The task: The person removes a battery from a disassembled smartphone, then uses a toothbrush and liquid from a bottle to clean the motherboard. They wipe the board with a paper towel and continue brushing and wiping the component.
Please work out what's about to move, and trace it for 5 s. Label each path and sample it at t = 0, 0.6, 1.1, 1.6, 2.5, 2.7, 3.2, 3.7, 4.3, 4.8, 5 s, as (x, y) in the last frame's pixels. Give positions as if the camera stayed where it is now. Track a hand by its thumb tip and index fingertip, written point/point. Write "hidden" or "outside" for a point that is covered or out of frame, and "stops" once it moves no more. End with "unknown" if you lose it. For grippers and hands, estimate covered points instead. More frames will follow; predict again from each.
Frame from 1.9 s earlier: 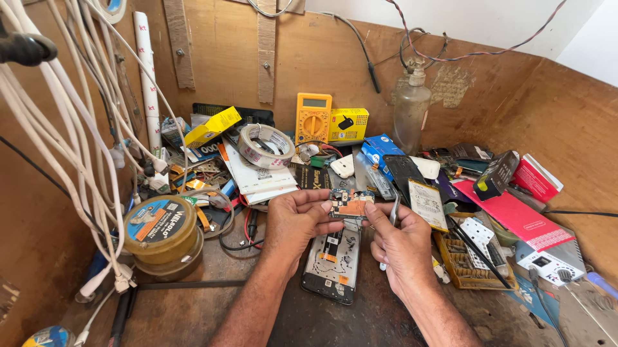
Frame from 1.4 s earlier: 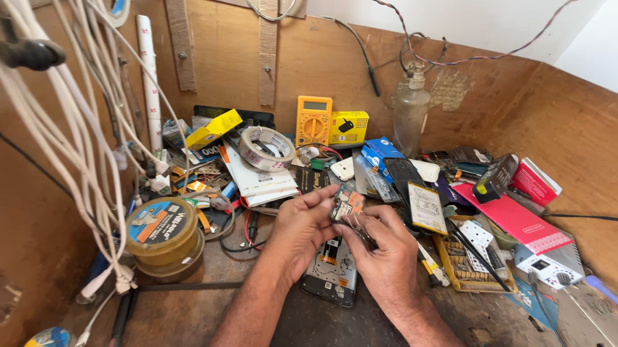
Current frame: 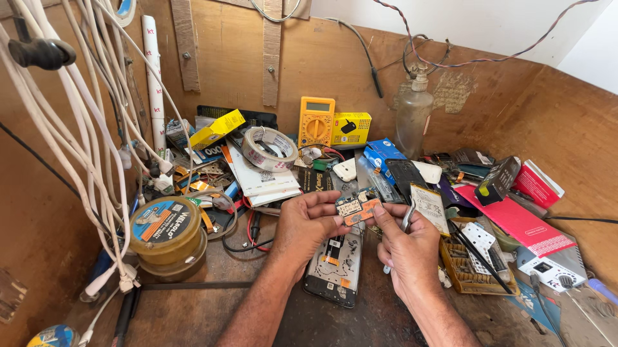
small phone motherboard: (358, 208) (355, 208) (354, 211) (350, 212) (335, 208) (337, 208) (346, 211) (369, 201) (398, 188) stops
metal tweezers: (408, 215) (403, 217) (392, 218) (403, 214) (415, 233) (425, 243) (454, 270) stops
white and green toothbrush: hidden hidden hidden (396, 255) (396, 255) (396, 255) (397, 244) (420, 210) (475, 167) (474, 184) (479, 187)
translucent plastic bottle: (413, 120) (413, 120) (413, 120) (413, 120) (413, 120) (413, 120) (413, 120) (413, 120) (452, 98) (447, 120) (449, 121)
bottle spray cap: (420, 79) (420, 79) (420, 79) (420, 79) (420, 79) (420, 79) (420, 79) (420, 79) (461, 74) (459, 90) (466, 91)
left hand: (340, 220)/(340, 195) (339, 207)/(339, 198) (338, 197)/(339, 194) (329, 206)/(328, 196) (318, 211)/(321, 192) (316, 215)/(322, 197) (323, 209)/(318, 196) (391, 167)/(375, 156) (459, 106)/(419, 84) (455, 134)/(426, 105) (449, 133)/(427, 107)
right hand: (380, 210)/(378, 211) (377, 210)/(374, 212) (372, 210)/(370, 218) (398, 205)/(400, 197) (417, 234)/(419, 217) (417, 237)/(430, 220) (399, 257)/(407, 243) (406, 219)/(413, 218) (452, 166)/(459, 166) (451, 184)/(458, 180) (454, 186)/(461, 184)

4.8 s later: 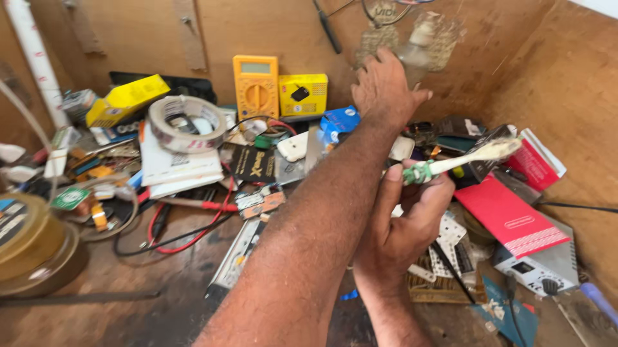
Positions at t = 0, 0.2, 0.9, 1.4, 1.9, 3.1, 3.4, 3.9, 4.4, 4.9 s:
white and green toothbrush: (425, 172) (430, 176) (462, 185) (318, 288) (310, 282) (306, 290) (336, 283) (330, 277) (342, 277) (337, 268)
translucent plastic bottle: (408, 75) (408, 76) (288, 200) (180, 325) (176, 331) outside outside (175, 327) (181, 302) (189, 295)
bottle spray cap: (424, 31) (434, 31) (363, 175) outside outside outside outside outside outside (262, 346)
left hand: (427, 95)/(385, 59) (419, 95)/(386, 61) (314, 214)/(297, 136) (229, 321)/(239, 248) (241, 325)/(231, 251) (239, 345)/(234, 263) (259, 340)/(244, 254) (237, 329)/(235, 239) (241, 308)/(247, 237) (244, 305)/(252, 237)
right hand: (396, 171)/(410, 163) (398, 175)/(413, 169) (441, 171)/(444, 176) (287, 272)/(292, 271) (280, 271)/(289, 266) (278, 273)/(283, 265) (301, 255)/(313, 259) (297, 258)/(299, 245) (292, 283)/(296, 250) (305, 269)/(302, 262)

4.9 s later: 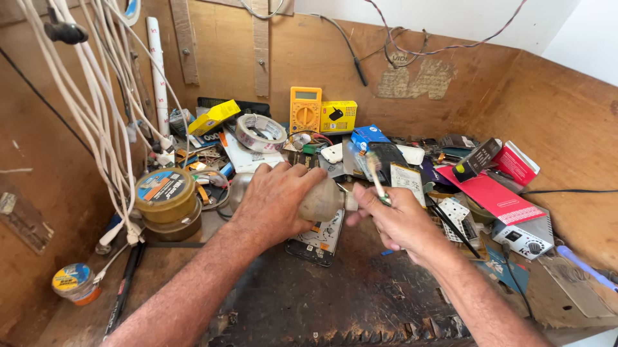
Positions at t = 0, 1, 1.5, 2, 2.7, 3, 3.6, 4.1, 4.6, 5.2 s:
white and green toothbrush: (382, 196) (416, 203) (412, 202) (398, 193) (379, 192) (378, 197) (394, 180) (388, 187) (383, 187) (384, 177)
translucent plastic bottle: (290, 196) (284, 188) (282, 180) (282, 178) (295, 167) (298, 170) (291, 171) (283, 169) (285, 158) (307, 170)
bottle spray cap: (355, 200) (382, 209) (380, 233) stops
left hand: (309, 228)/(321, 176) (307, 218)/(310, 158) (307, 211)/(308, 155) (298, 206)/(309, 151) (297, 184)/(326, 150) (300, 185)/(332, 155) (289, 191)/(315, 149) (286, 194)/(298, 143) (299, 185)/(290, 117) (319, 205)/(324, 125)
right hand: (357, 200)/(351, 203) (375, 222)/(376, 205) (415, 203)/(406, 194) (407, 200)/(399, 181) (385, 202)/(382, 185) (382, 205)/(379, 190) (396, 187)/(394, 175) (404, 192)/(396, 193) (395, 191)/(389, 194) (390, 175)/(384, 179)

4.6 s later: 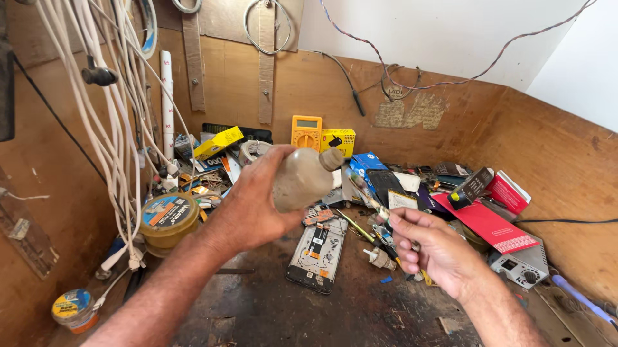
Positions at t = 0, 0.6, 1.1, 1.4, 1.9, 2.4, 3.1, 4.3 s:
white and green toothbrush: (383, 213) (384, 204) (407, 238) (394, 248) (413, 194) (376, 156) (366, 145) (359, 150)
translucent plastic bottle: (292, 185) (310, 198) (280, 189) (280, 199) (286, 199) (293, 204) (304, 202) (305, 196)
bottle spray cap: (380, 258) (380, 258) (380, 258) (369, 250) (373, 200) (336, 168) (331, 173) (332, 160)
left hand: (305, 211)/(297, 148) (323, 230)/(329, 156) (306, 209)/(280, 155) (305, 217)/(281, 164) (306, 223)/(285, 168) (308, 231)/(298, 171) (313, 228)/(307, 172) (313, 219)/(301, 167)
right hand: (394, 218)/(389, 220) (389, 202)/(384, 206) (382, 256)/(387, 245) (369, 266)/(386, 244) (378, 214)/(381, 201) (343, 181)/(342, 155) (322, 172)/(320, 150) (327, 164)/(326, 154)

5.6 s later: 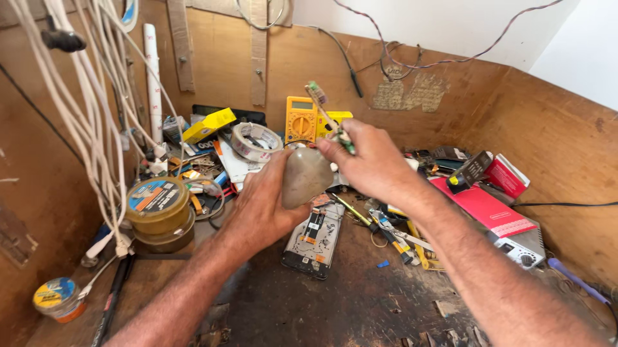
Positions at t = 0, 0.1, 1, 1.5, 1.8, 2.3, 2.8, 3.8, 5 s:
small phone motherboard: (321, 200) (321, 200) (321, 200) (321, 200) (321, 200) (321, 200) (321, 200) (311, 167) (317, 170)
white and green toothbrush: (343, 138) (342, 132) (461, 201) (437, 199) (440, 199) (453, 192) (411, 188) (327, 192) (334, 189)
translucent plastic bottle: (303, 181) (303, 177) (419, 97) (417, 119) (415, 120) (428, 126) stops
bottle spray cap: (329, 143) (329, 139) (434, 39) (433, 76) (430, 81) (440, 85) stops
left hand: (309, 204)/(293, 150) (308, 204)/(289, 146) (443, 105)/(406, 70) (436, 126)/(405, 98) (430, 131)/(398, 101) (335, 155)/(322, 150) (323, 210)/(303, 188) (309, 184)/(312, 168) (319, 186)/(320, 170)
right hand: (321, 144)/(336, 148) (319, 141)/(338, 147) (462, 184)/(453, 177) (439, 182)/(435, 173) (439, 182)/(437, 174) (450, 181)/(442, 176) (416, 190)/(397, 185) (334, 200)/(332, 177) (339, 196)/(333, 171)

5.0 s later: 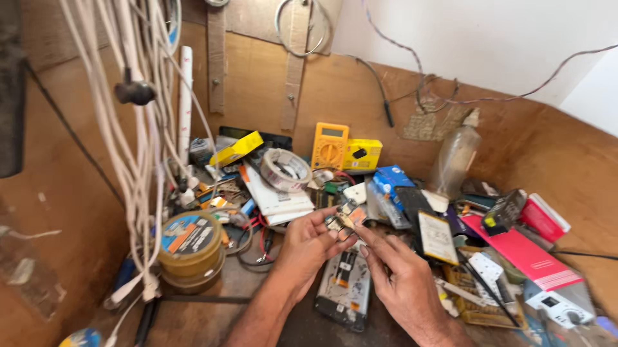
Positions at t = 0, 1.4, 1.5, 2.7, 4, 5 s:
white and green toothbrush: (365, 241) (366, 249) (379, 230) (354, 249) (398, 230) (379, 237)
left hand: (344, 231)/(344, 211) (336, 225)/(338, 210) (332, 223)/(334, 209) (326, 219)/(332, 207) (334, 220)/(338, 205) (336, 225)/(342, 210)
right hand: (371, 250)/(365, 220) (368, 253)/(363, 228) (370, 247)/(368, 232) (363, 256)/(358, 233) (392, 230)/(392, 207) (382, 244)/(381, 220)

